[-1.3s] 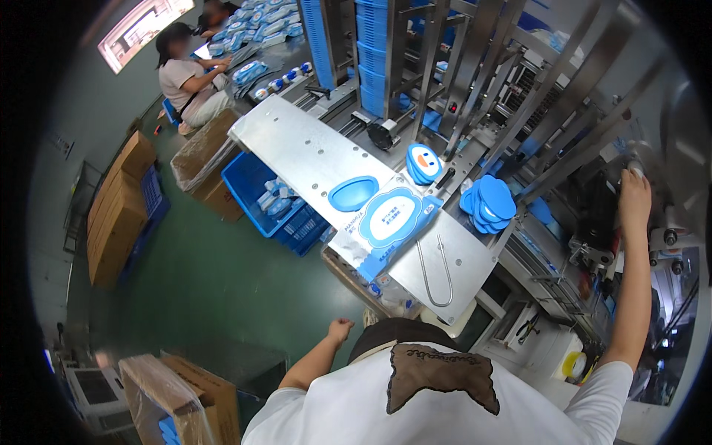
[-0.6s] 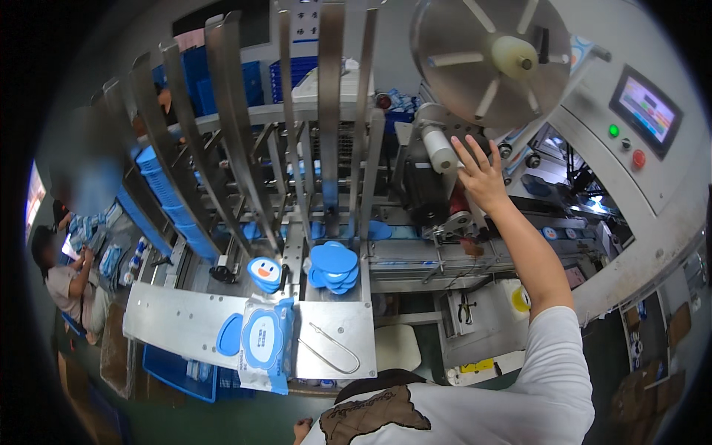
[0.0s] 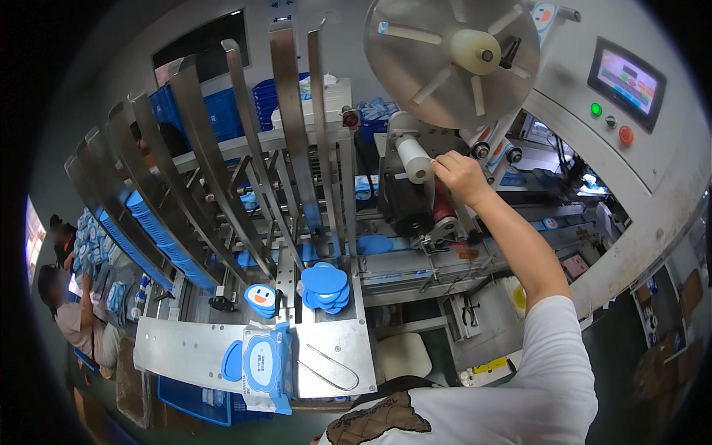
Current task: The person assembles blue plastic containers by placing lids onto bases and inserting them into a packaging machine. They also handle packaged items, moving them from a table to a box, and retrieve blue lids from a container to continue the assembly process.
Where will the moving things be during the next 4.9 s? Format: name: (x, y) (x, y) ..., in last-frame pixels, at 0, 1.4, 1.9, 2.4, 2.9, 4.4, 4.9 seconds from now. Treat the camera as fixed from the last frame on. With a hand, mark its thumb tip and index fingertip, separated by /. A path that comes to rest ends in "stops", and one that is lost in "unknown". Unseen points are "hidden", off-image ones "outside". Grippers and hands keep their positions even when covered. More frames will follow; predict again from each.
U-shaped metal wire clip: (330, 369) (325, 370) (421, 246) (438, 201) (457, 198) (425, 202) (416, 176)
left hand: (328, 426)/(327, 430) (271, 423)/(259, 419) (284, 393)/(244, 387) (282, 393)/(244, 386) (282, 393)/(244, 386) (284, 394)/(245, 388) (279, 392)/(239, 384)
right hand: (441, 172)/(438, 166) (353, 393)/(347, 376) (451, 236)/(439, 245) (450, 217)/(455, 216) (482, 201)/(476, 214) (417, 222)/(427, 215) (410, 181)/(423, 180)

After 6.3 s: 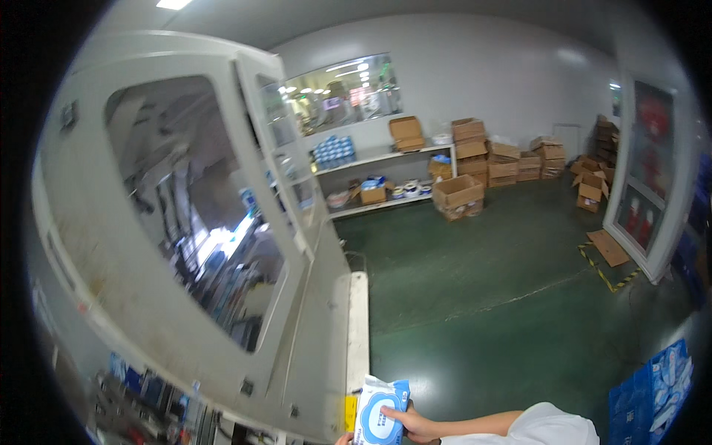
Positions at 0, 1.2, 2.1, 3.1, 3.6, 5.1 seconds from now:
blue and white wet wipes pack: (382, 414) (380, 166) (325, 146) (307, 159) stops
blue and white wet wipes pack: hidden hidden (326, 129) (325, 138) (341, 132) (343, 138)
left hand: outside/(346, 433) (385, 191)/(376, 189) (328, 163)/(319, 165) (310, 169)/(308, 169) (313, 169)/(311, 169) (313, 175)/(305, 167)
right hand: (380, 409)/(384, 403) (376, 193)/(380, 192) (347, 147)/(346, 148) (325, 143)/(329, 139) (346, 130)/(347, 132) (353, 160)/(357, 153)

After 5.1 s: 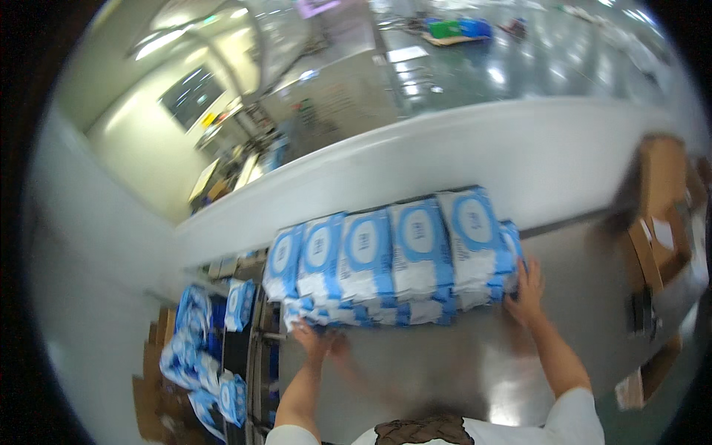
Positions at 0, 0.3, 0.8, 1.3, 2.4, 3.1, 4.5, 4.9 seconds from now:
left hand: (335, 333)/(298, 317) (375, 309)/(326, 306) (371, 308)/(325, 294) (423, 353)/(394, 333) unknown
right hand: (501, 300)/(519, 260) (492, 293)/(514, 259) (444, 320)/(455, 302) (474, 423)/(482, 406) outside unknown

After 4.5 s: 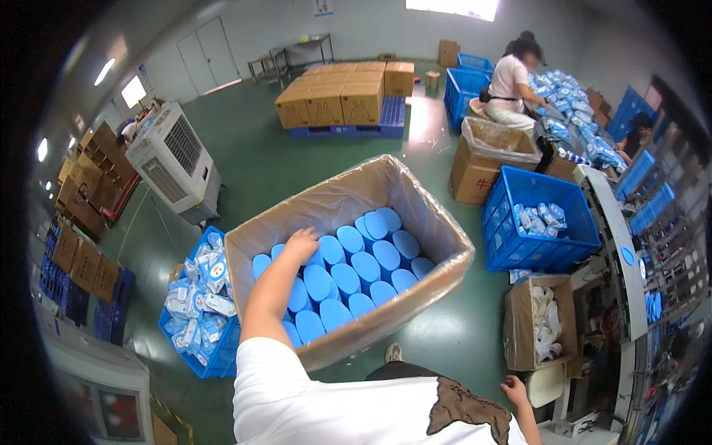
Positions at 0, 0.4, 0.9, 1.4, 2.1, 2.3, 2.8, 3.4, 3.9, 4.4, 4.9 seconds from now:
stack of blue oval lids: (308, 251) (308, 260) (353, 241) (481, 214) (611, 221) (612, 216) (632, 184) (673, 182) (671, 189) stops
stack of blue oval lids: hidden hidden hidden (324, 292) (548, 178) (581, 200) (610, 203) (586, 191) (605, 190) (608, 200) (612, 210)
left hand: (308, 251)/(318, 246) (308, 258)/(319, 252) (356, 218)/(365, 240) (326, 299)/(319, 281) (564, 191)/(546, 172) (583, 206)/(581, 187) (607, 201)/(611, 197) (586, 188)/(586, 193) (604, 185)/(604, 189) (602, 199)/(602, 205) (597, 193)/(595, 195)
right hand: (501, 388)/(507, 379) (516, 332)/(518, 325) (376, 244)/(353, 220) (486, 228)/(491, 211) (605, 226)/(617, 217) (607, 222)/(617, 213) (634, 199)/(640, 179) (672, 189)/(682, 181) (607, 199)/(617, 205) (603, 207)/(614, 191) (598, 210)/(613, 212)

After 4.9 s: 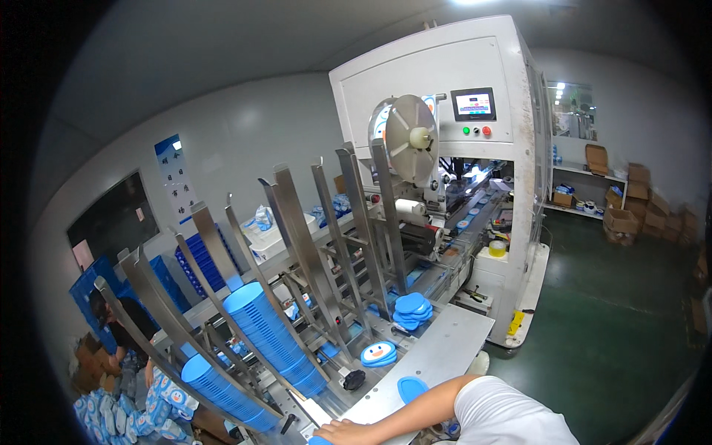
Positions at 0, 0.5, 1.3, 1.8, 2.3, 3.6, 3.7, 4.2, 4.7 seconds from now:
stack of blue oval lids: (319, 441) (164, 370) (183, 368) stops
left hand: outside outside outside outside (432, 432)/(425, 432) unknown
right hand: outside/(315, 435) (185, 391)/(171, 338) (241, 425)/(214, 396) (249, 418)/(244, 409) (376, 434)/(360, 437) unknown

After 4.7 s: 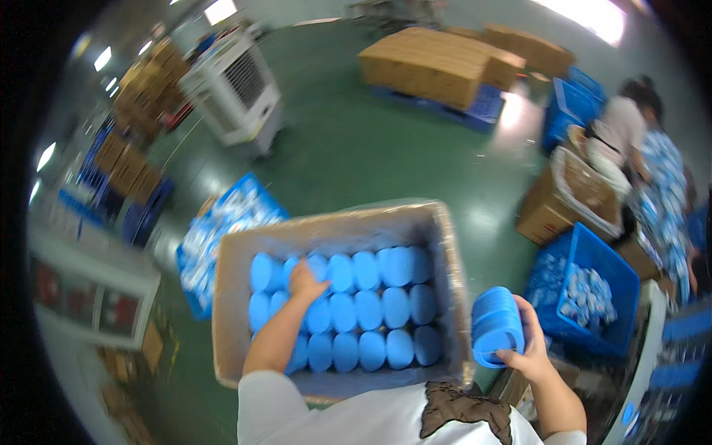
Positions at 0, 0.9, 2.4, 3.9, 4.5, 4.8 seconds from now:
stack of blue oval lids: (496, 327) (652, 350) hidden hidden hidden hidden
stack of blue oval lids: (307, 271) (632, 342) (658, 314) hidden hidden hidden
left hand: (329, 281)/(303, 255) (625, 356)/(641, 321) (661, 306)/(656, 310) (650, 316)/(650, 314) (643, 312)/(643, 311) (594, 307)/(599, 307)
right hand: (499, 356)/(512, 297) (643, 354)/(657, 353) (664, 349)/(679, 354) unknown

